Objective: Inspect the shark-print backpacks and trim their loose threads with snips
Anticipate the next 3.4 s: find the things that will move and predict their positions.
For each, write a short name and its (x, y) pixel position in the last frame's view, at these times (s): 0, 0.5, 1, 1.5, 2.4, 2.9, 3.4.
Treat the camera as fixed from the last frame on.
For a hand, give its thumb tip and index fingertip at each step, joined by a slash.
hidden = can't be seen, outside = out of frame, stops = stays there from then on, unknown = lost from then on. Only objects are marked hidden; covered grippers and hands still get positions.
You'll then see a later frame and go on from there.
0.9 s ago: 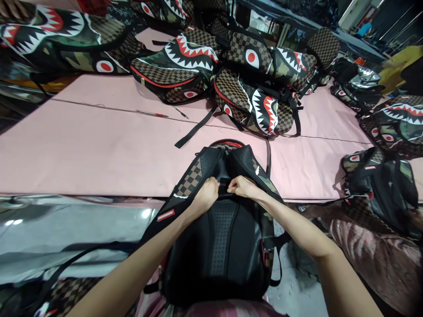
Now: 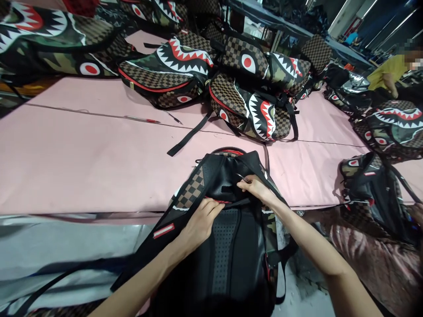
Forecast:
shark-print checkered backpack: (221, 238) (216, 244) (208, 209) (207, 204) (226, 206) (226, 206) (223, 208)
small thread snips: (242, 179) (235, 186) (276, 265) (260, 274) (277, 263) (288, 237) (290, 236)
left hand: (214, 211)/(227, 204) (224, 198)/(222, 197) (193, 201)/(196, 193) (172, 271)/(169, 253) (195, 269)/(197, 252) (193, 233)/(193, 213) (207, 253)/(211, 246)
right hand: (236, 185)/(238, 189) (232, 188)/(232, 190) (266, 260)/(259, 261) (255, 270)/(250, 257) (272, 264)/(264, 257) (285, 233)/(278, 223) (282, 234)/(276, 224)

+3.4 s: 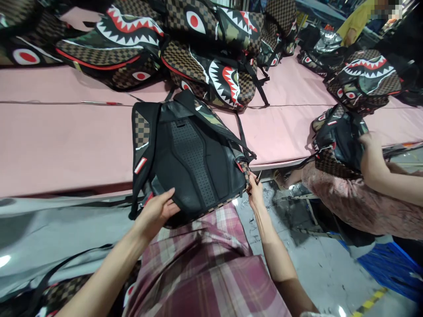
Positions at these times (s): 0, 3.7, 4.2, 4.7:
shark-print checkered backpack: (190, 160) (176, 162) (173, 163) (181, 168)
left hand: (179, 193)/(186, 192) (123, 152)/(125, 145) (90, 137)/(91, 129) (139, 116)/(135, 119)
right hand: (250, 175)/(247, 173) (230, 188)/(234, 194) unknown

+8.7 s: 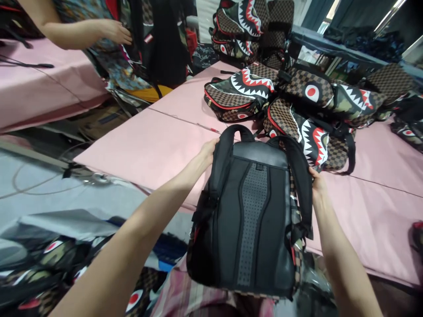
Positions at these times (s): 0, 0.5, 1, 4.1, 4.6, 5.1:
shark-print checkered backpack: (250, 216) (246, 209) (252, 243) (116, 149) stops
shark-print checkered backpack: (307, 137) (307, 137) (307, 137) (321, 137) (281, 213) (262, 219)
right hand: (307, 169)/(294, 174) (310, 177)/(306, 180) (306, 216)/(301, 215) (354, 152)/(345, 154) outside outside

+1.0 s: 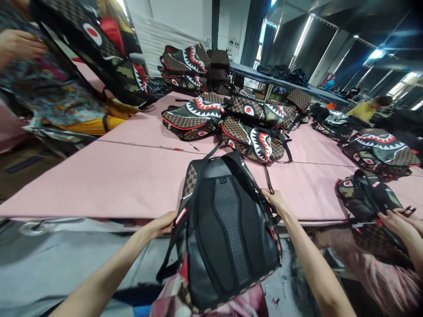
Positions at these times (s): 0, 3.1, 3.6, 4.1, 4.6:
shark-print checkered backpack: (228, 229) (68, 180) stops
shark-print checkered backpack: (252, 141) (252, 134) (240, 192) (231, 210) (233, 208)
small thread snips: hidden hidden (217, 300) outside (218, 285)
right hand: (261, 190)/(260, 193) (271, 139)/(269, 142) (210, 285)/(211, 293) outside (221, 288)/(212, 267)

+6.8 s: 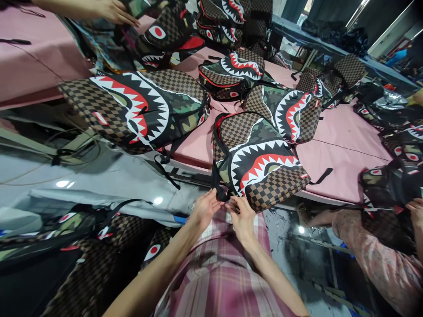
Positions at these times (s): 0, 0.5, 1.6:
small thread snips: (234, 208) (226, 214) (240, 216)
right hand: (231, 204)/(229, 197) (227, 210)/(221, 211) (237, 217)/(234, 209)

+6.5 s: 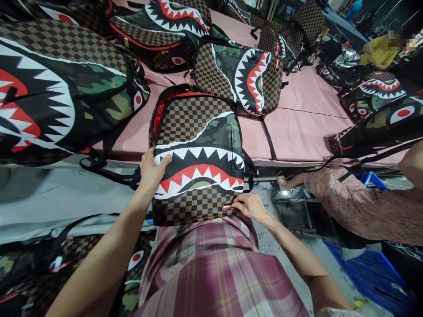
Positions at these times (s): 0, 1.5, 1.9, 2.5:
small thread snips: (238, 203) (246, 211) (237, 226) (242, 172)
right hand: (233, 203)/(234, 204) (247, 208)/(241, 206) (233, 221)/(230, 228) (241, 172)/(242, 160)

